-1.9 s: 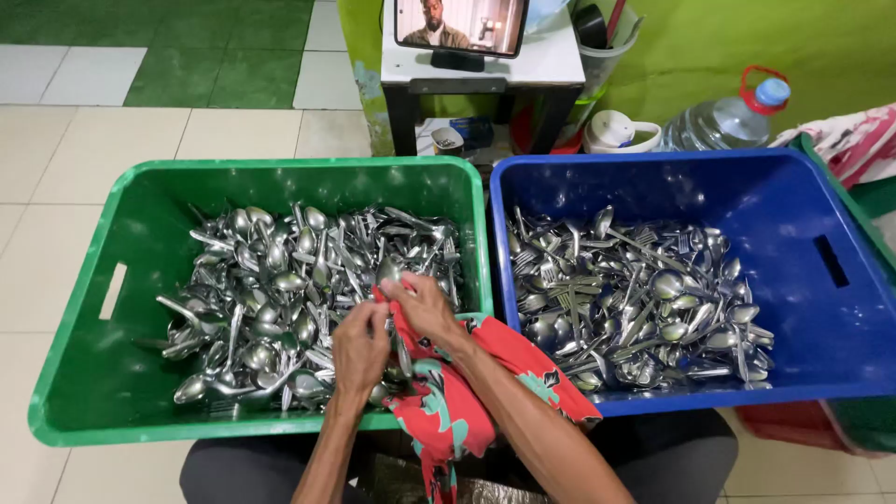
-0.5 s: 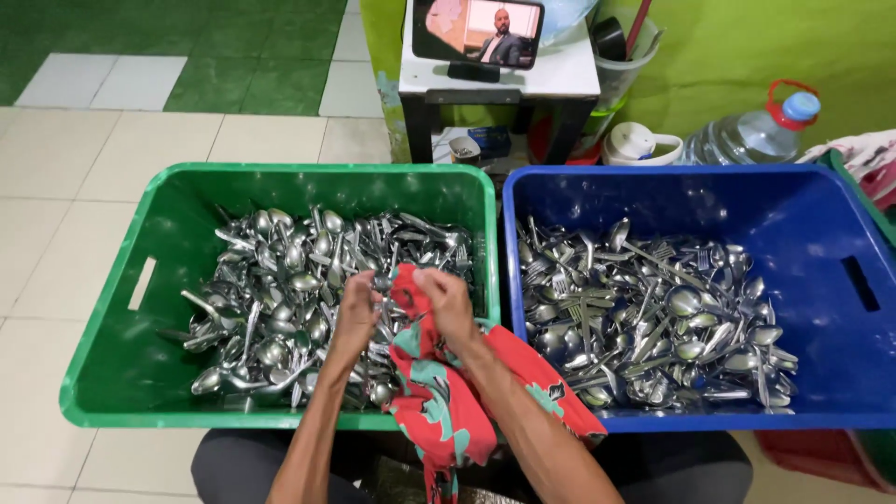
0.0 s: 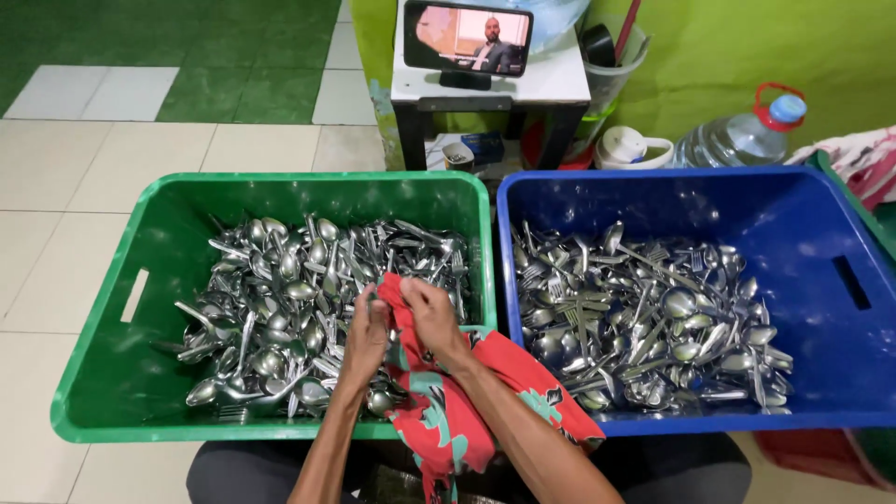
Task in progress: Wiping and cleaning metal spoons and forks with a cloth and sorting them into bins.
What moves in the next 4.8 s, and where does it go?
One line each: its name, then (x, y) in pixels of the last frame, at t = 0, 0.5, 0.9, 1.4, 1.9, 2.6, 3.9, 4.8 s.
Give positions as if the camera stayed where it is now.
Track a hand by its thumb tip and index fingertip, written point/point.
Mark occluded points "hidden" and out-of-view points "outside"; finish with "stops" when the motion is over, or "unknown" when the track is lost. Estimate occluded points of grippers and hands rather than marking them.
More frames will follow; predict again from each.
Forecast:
red floral cloth: (462, 392) (478, 393) (480, 397) (477, 398) (480, 406) (462, 389) (463, 396) (458, 389)
metal spoon: (372, 297) (337, 295) (309, 293) (277, 291) hidden hidden hidden hidden
metal spoon: hidden hidden hidden hidden hidden hidden (426, 271) (430, 251)
left hand: (381, 296)/(378, 287) (350, 282)/(390, 281) (343, 291)/(357, 283) (264, 282)/(265, 278) (442, 296)/(447, 287) (362, 270)/(336, 265) (416, 338)/(422, 362) (435, 360)/(428, 363)
right hand: (404, 286)/(395, 297) (375, 308)/(370, 288) (371, 336)/(356, 330) (381, 371)/(381, 367) (442, 309)/(444, 289) (410, 296)/(414, 311) (423, 275)/(436, 294) (432, 280)/(427, 293)

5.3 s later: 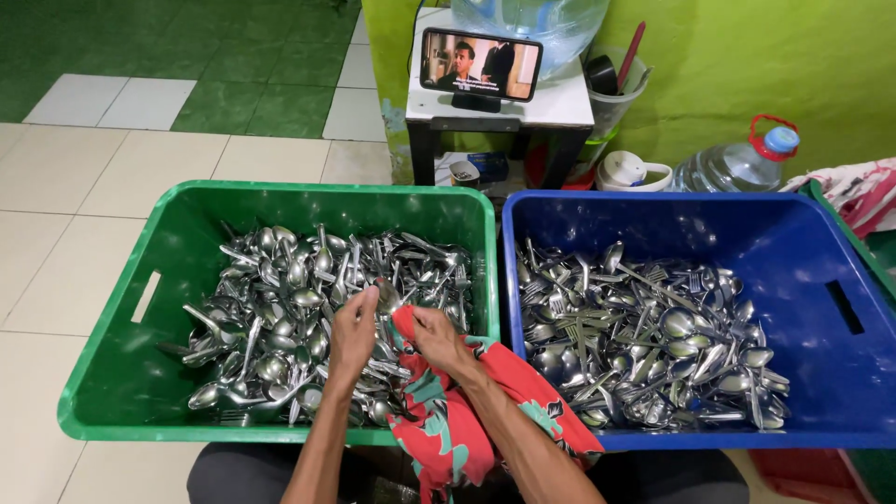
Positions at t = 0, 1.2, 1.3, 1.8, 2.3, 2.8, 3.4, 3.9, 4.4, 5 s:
red floral cloth: (469, 409) (471, 406) (472, 411) (473, 413) (458, 403) (450, 392) (453, 403) (461, 402) stops
metal spoon: (384, 294) (363, 286) (364, 283) (365, 271) (351, 283) (369, 293) (387, 311) (390, 314) (396, 296) (395, 306)
left hand: (374, 294)/(378, 292) (392, 306)/(419, 301) (388, 307)/(420, 304) (373, 302)/(395, 291) (351, 320)/(365, 316) (364, 328)/(382, 334) (381, 332)/(396, 350) stops
right hand: (403, 323)/(405, 340) (400, 325)/(390, 342) (400, 327)/(385, 342) (402, 342)/(400, 361) (401, 324)/(418, 288) (414, 295)/(407, 292) (395, 298)/(393, 291) (386, 324)/(392, 324) (391, 313)/(397, 312) (386, 313)/(381, 309)

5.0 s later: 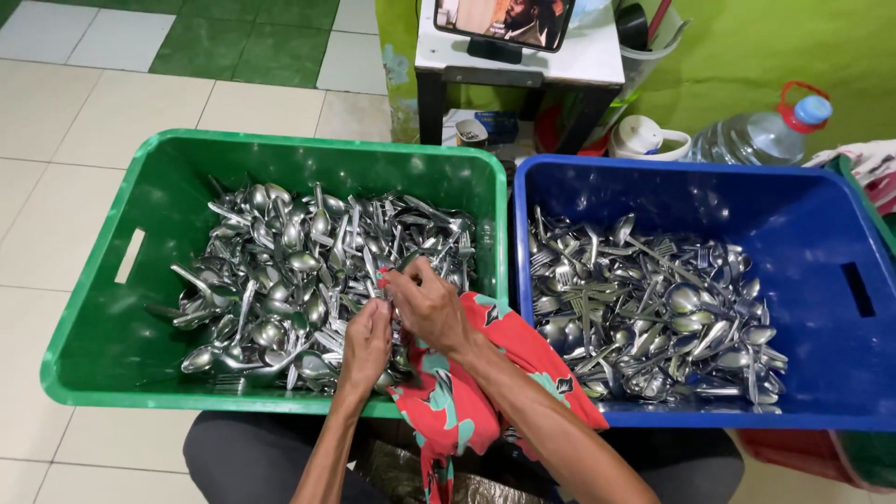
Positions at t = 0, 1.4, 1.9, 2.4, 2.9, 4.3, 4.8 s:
red floral cloth: (469, 378) (463, 373) (468, 388) (481, 396) (478, 390) (477, 387) (488, 391)
metal spoon: (400, 277) (417, 280) (418, 250) (371, 306) (375, 296) (579, 253) hidden
left hand: (385, 309)/(394, 327) (408, 313)/(412, 299) (402, 320)/(406, 302) (355, 254)/(375, 249) (360, 263)/(387, 262) (496, 252)/(483, 216) (348, 244)/(331, 240)
right hand: (390, 285)/(385, 280) (443, 247)/(434, 259) (391, 277)/(405, 301) (381, 319)/(403, 358) (380, 331)/(375, 327) (395, 358)/(401, 350) (419, 347)/(414, 353)

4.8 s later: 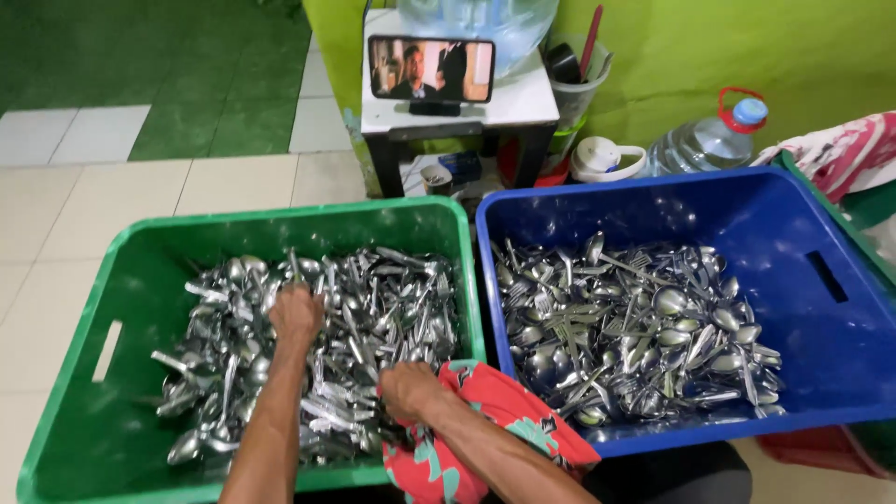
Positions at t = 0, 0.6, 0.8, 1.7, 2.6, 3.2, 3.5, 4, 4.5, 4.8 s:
red floral cloth: (476, 427) (476, 428) (471, 429) (447, 425) (443, 422) (448, 418) (448, 416) (437, 409) (447, 423) (446, 425)
metal spoon: hidden hidden (349, 296) (349, 340) (354, 343) (361, 332) (358, 335) (362, 317) (357, 342) (381, 287)
left hand: (322, 295)/(305, 294) (323, 291)/(319, 281) (338, 288)/(333, 287) (326, 356)/(341, 365) (347, 353)/(355, 371) (347, 352)/(358, 376) (347, 352)/(357, 375) (336, 353)/(349, 376) (325, 348)/(344, 358) (405, 385)/(401, 397)
right hand: (401, 392)/(397, 398) (402, 387)/(395, 400) (402, 389)/(396, 398) (379, 327)/(375, 314) (364, 331)/(360, 331) (381, 320)/(379, 317) (369, 330)/(358, 325) (393, 291)/(381, 289) (377, 352)/(376, 350) (387, 302)/(392, 310)

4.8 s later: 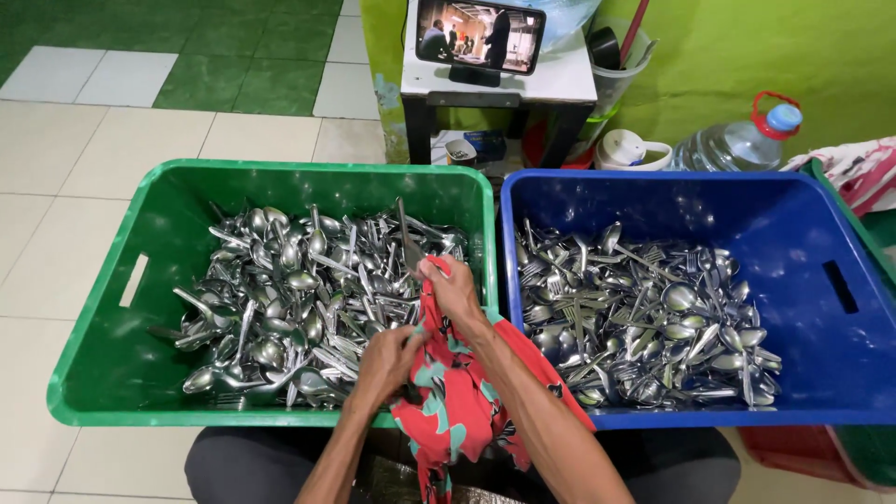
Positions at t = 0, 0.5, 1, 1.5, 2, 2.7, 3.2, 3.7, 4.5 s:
metal spoon: (410, 249) (347, 282) (399, 288) (398, 285) (393, 293) (391, 300) (390, 305) (416, 310) (386, 269)
left hand: (426, 343)/(420, 355) (353, 298)/(363, 293) (390, 311)/(402, 307) (384, 315)/(394, 306) (379, 323)/(382, 317) (373, 308)/(392, 343) (378, 313)/(363, 291) (420, 321)/(411, 355) (378, 299)/(408, 310)
right hand: (416, 264)/(419, 272) (409, 276)/(398, 277) (417, 261)/(417, 261) (419, 275)/(410, 272) (402, 298)/(404, 299) (405, 317)/(384, 299) (441, 305)/(419, 294) (430, 284)/(428, 293) (385, 302)/(375, 291)

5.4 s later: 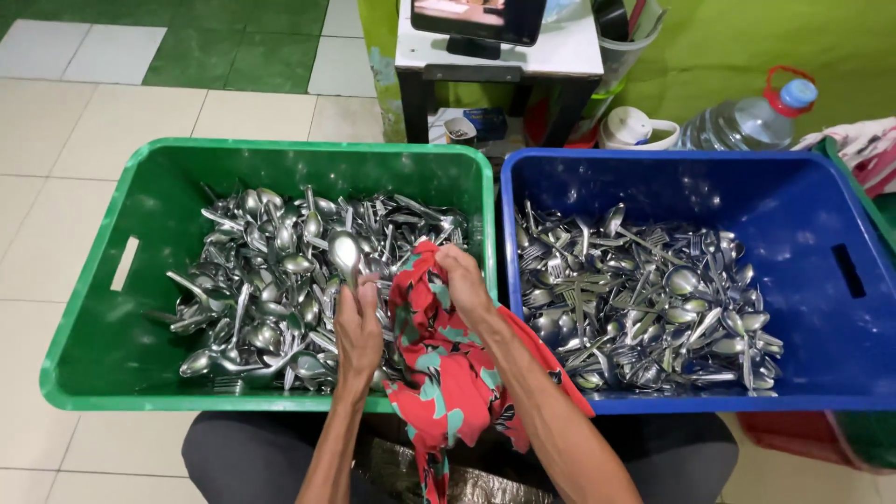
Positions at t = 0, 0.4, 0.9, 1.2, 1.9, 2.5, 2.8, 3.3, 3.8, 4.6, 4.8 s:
red floral cloth: (451, 361) (453, 360) (444, 378) (461, 385) (471, 409) (443, 348) (448, 370) (442, 377) (443, 373) (452, 374) (450, 382)
metal spoon: (347, 262) (359, 242) (385, 226) (345, 233) (374, 217) hidden hidden hidden hidden (360, 290) (340, 285)
left hand: (368, 291)/(377, 288) (382, 293)/(377, 296) (399, 304)/(379, 299) (402, 289)/(388, 298) (430, 323)/(412, 336) (380, 289)/(402, 351) (402, 329)/(398, 307) (392, 265)/(395, 249) (335, 255)/(378, 244) (341, 280)/(338, 286) (322, 275)/(320, 280)
right hand: (438, 259)/(428, 266) (447, 282)/(441, 264) (460, 401)/(419, 327) (476, 329)/(477, 338) (532, 370)/(427, 330) (375, 285)/(390, 228) (397, 275)/(398, 246) (385, 260)/(374, 278) (363, 302)/(362, 276) (379, 283)/(395, 259) (373, 320)/(375, 271)

